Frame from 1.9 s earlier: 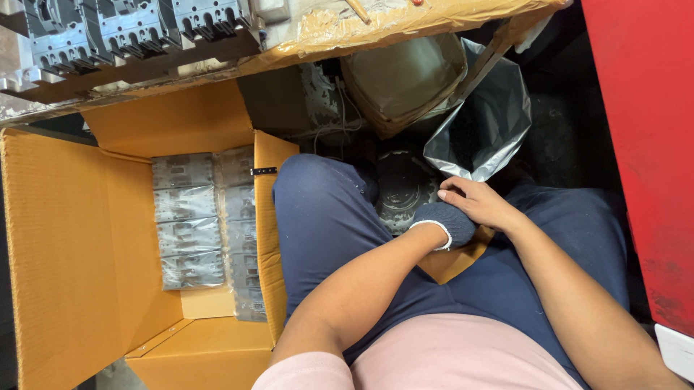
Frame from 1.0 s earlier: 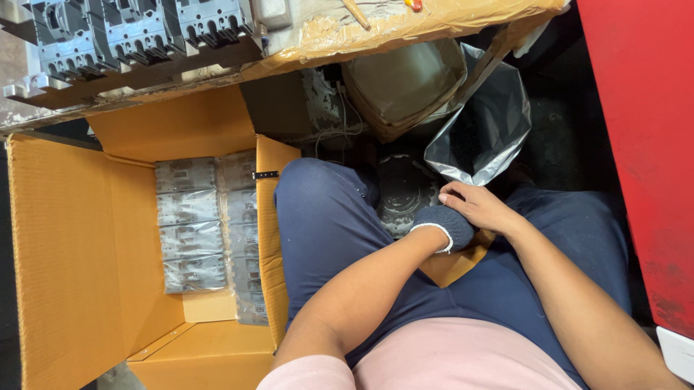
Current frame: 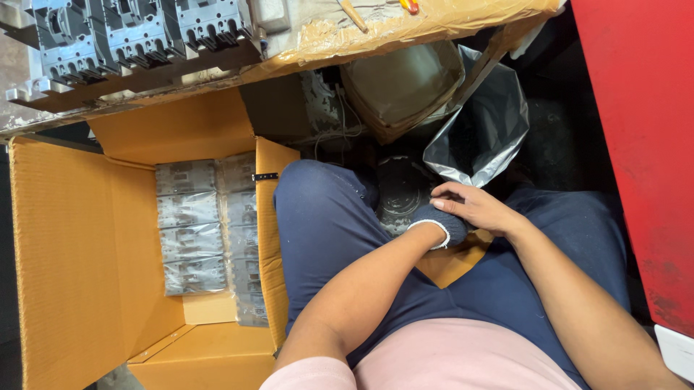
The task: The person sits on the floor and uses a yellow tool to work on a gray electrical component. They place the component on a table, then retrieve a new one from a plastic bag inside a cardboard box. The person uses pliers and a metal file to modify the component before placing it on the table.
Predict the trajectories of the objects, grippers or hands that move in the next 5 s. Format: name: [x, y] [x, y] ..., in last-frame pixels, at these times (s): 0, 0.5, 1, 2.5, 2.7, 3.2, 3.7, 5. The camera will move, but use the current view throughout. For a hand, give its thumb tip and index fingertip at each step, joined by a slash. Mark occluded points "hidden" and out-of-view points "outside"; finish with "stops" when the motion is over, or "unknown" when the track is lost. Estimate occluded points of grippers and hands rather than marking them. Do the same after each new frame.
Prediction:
red sliding machine door with windows: [648, 130] [648, 130] [648, 130] [648, 130] [648, 130] [648, 130] [648, 130] outside
left hand: [462, 224]/[464, 208] [468, 227]/[463, 217] [463, 227]/[463, 213] [463, 229]/[461, 224] [462, 230]/[460, 225] [470, 226]/[465, 227] [511, 220]/[497, 227] outside
right hand: [437, 204]/[431, 197] [436, 206]/[431, 197] [436, 205]/[431, 198] [437, 206]/[434, 198] [437, 206]/[435, 198] [514, 224]/[499, 203] outside outside

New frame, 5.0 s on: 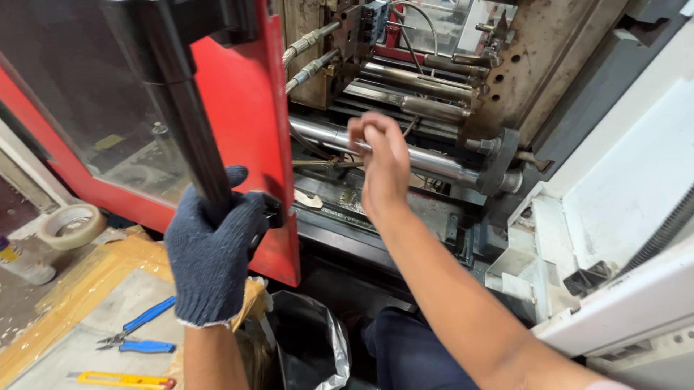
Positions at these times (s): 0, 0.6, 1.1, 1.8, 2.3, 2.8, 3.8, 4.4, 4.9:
red sliding machine door with windows: [136, 125] [198, 115] [118, 108] [263, 123] [397, 171] [406, 297] stops
gray plastic electrical component: hidden hidden [372, 43] outside outside outside outside outside outside
blue-handled cutting pliers: [136, 333] [136, 333] [136, 333] [136, 333] [136, 333] [136, 333] [291, 362] outside outside
left hand: [259, 199]/[241, 178] [247, 211]/[217, 180] [231, 196]/[221, 181] [445, 283]/[420, 241] outside/[581, 347] outside outside outside outside

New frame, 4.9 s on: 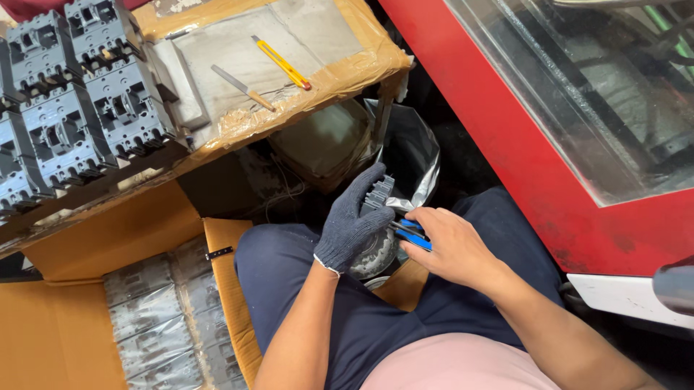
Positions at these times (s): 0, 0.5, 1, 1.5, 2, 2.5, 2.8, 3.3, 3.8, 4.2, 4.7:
gray plastic electrical component: [375, 200] [363, 205] [438, 218] [356, 196] [382, 191] [367, 193] [340, 176] [344, 170] [342, 173] [340, 175] [250, 86]
blue-handled cutting pliers: [409, 231] [422, 191] [455, 174] [406, 222] [418, 233] [418, 201] [432, 185] [317, 56] [319, 50] stops
metal file with wooden handle: [243, 88] [243, 88] [243, 88] [243, 88] [243, 88] [243, 88] [243, 88] [243, 88] [247, 82] [305, 91] [354, 166]
left hand: [388, 212]/[378, 164] [342, 174]/[361, 155] [431, 223]/[429, 195] [343, 182]/[367, 167] [392, 210]/[380, 161] [358, 174]/[357, 146] [338, 163]/[329, 139] [355, 179]/[327, 147] [367, 188]/[363, 171] [348, 187]/[346, 165] [263, 93]/[253, 68]
right hand: [406, 244]/[410, 217] [429, 206]/[422, 190] [465, 172]/[451, 177] [405, 237]/[405, 207] [412, 245]/[415, 217] [426, 203]/[415, 199] [429, 177]/[423, 179] [306, 73]/[313, 52] [265, 94]/[263, 79] [324, 110]/[319, 96] [361, 174]/[355, 186]

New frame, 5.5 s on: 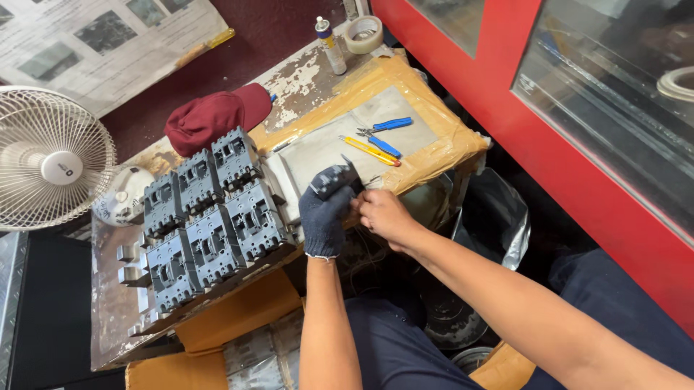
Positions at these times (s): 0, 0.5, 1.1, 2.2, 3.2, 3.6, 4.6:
gray plastic electrical component: [335, 182] [339, 181] [507, 279] [345, 174] [345, 178] [352, 215] [444, 262]
metal file with wooden handle: [405, 237] [391, 235] [534, 205] [377, 209] [431, 230] [452, 237] [351, 164]
yellow utility knife: [371, 151] [371, 151] [371, 151] [371, 151] [371, 151] [371, 151] [353, 150]
left hand: [349, 190]/[344, 172] [350, 190]/[342, 166] [500, 297]/[467, 235] [352, 182]/[343, 157] [354, 185]/[338, 157] [350, 213]/[348, 195] [453, 273]/[439, 258]
right hand: [357, 205]/[361, 218] [400, 237]/[404, 250] [534, 216]/[526, 226] [388, 215]/[389, 231] [365, 199]/[372, 214] [458, 253]/[451, 258] [363, 160]/[365, 153]

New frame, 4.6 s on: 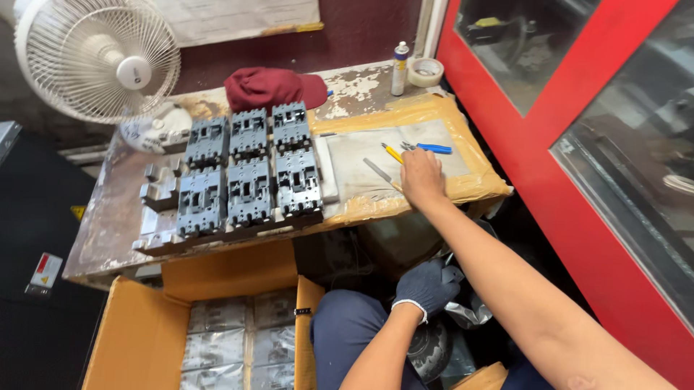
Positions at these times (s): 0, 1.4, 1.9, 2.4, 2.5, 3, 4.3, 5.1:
gray plastic electrical component: [449, 275] [482, 298] [445, 287] [448, 287] [447, 287] [439, 278] [432, 280] [433, 282]
yellow utility knife: [397, 156] [522, 317] [480, 321] [467, 318] [468, 319] [453, 338] [478, 310] [472, 316]
left hand: [456, 285]/[443, 272] [445, 266]/[470, 271] [421, 265]/[445, 265] [428, 265]/[449, 265] [428, 266]/[448, 264] [426, 265]/[439, 258] [408, 265]/[429, 254] [409, 268]/[431, 257]
right hand: [402, 168]/[405, 163] [506, 331]/[512, 314] [484, 328]/[480, 319] [473, 326]/[471, 324] [472, 326]/[471, 324] [459, 349]/[457, 351] [483, 320]/[483, 303] [478, 323]/[475, 311]

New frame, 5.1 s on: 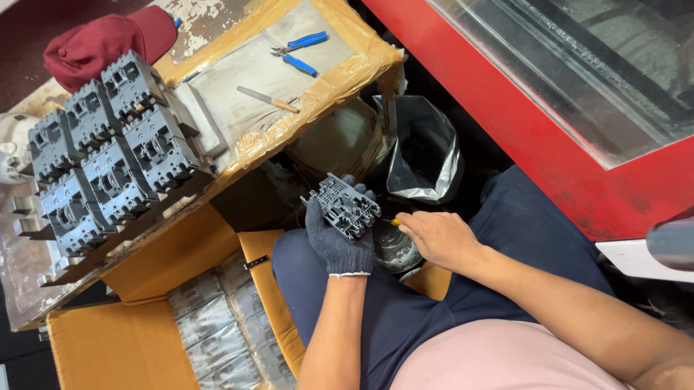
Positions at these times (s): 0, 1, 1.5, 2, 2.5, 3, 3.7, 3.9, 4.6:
gray plastic electrical component: [344, 206] [357, 206] [364, 205] [366, 205] [368, 208] [369, 212] [404, 238] [416, 242] [365, 217]
yellow utility knife: [397, 222] [407, 229] [390, 229] [390, 225] [391, 228] [398, 239] [447, 192] [434, 195] [400, 237]
left hand: [312, 202]/[335, 181] [314, 206]/[349, 172] [349, 206]/[350, 175] [367, 210]/[353, 174] [368, 211]/[351, 171] [346, 209]/[357, 182] [363, 208]/[418, 197] [395, 223]/[423, 203] [335, 217]/[349, 172]
right hand: [402, 228]/[398, 217] [414, 237]/[407, 225] [395, 238]/[393, 221] [394, 235]/[394, 219] [398, 237]/[398, 224] [403, 245]/[412, 241] [425, 226]/[419, 190] [421, 216]/[421, 184] [407, 249]/[407, 238]

